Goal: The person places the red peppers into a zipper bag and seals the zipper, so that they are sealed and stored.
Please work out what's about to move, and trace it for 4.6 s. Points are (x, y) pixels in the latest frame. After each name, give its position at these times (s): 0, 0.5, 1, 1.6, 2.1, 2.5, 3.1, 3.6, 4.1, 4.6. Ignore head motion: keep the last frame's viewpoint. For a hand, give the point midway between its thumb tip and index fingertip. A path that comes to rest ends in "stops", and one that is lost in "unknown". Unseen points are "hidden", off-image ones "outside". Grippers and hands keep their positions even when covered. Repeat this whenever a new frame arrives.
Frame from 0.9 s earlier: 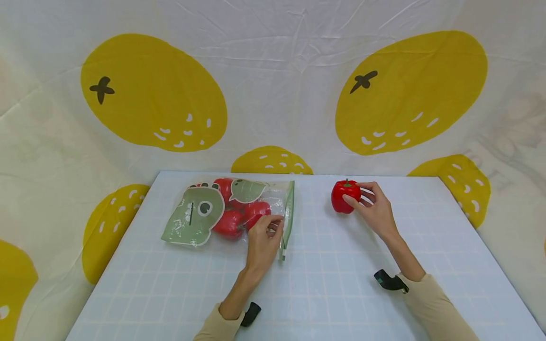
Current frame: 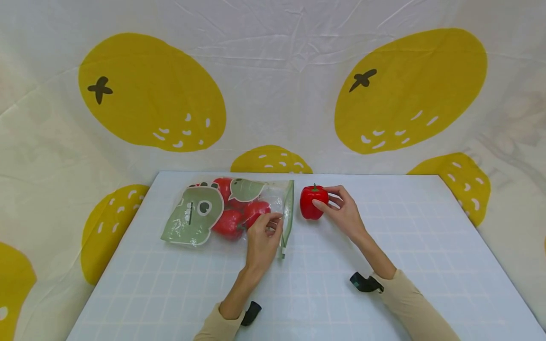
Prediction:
red bell pepper: (313, 202) (298, 205) (289, 207) (283, 207) (280, 205) (273, 204) (271, 202) stops
left hand: (283, 221) (283, 222) (283, 221) (284, 221) (285, 220) (285, 221) (285, 221) (285, 221) (287, 226) (287, 232)
right hand: (320, 196) (304, 198) (294, 201) (287, 200) (286, 200) (286, 198) (282, 203) (284, 205) (290, 208) (294, 213)

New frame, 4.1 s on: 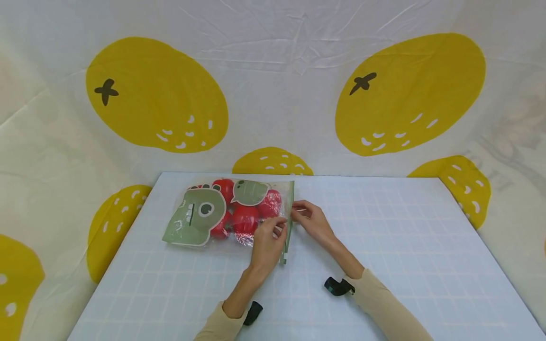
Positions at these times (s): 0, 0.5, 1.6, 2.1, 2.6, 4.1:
left hand: (287, 227) (287, 233) (280, 259) (282, 271) (283, 271) (287, 264)
right hand: (290, 209) (295, 214) (295, 240) (288, 251) (284, 262) (286, 251)

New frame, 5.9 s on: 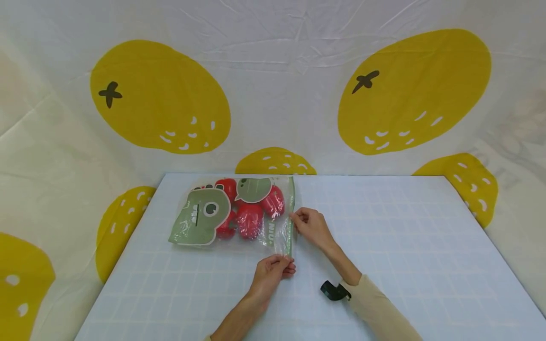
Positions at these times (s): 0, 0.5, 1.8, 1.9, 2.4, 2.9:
right hand: (290, 220) (290, 214) (288, 196) (288, 195) (289, 185) (289, 176)

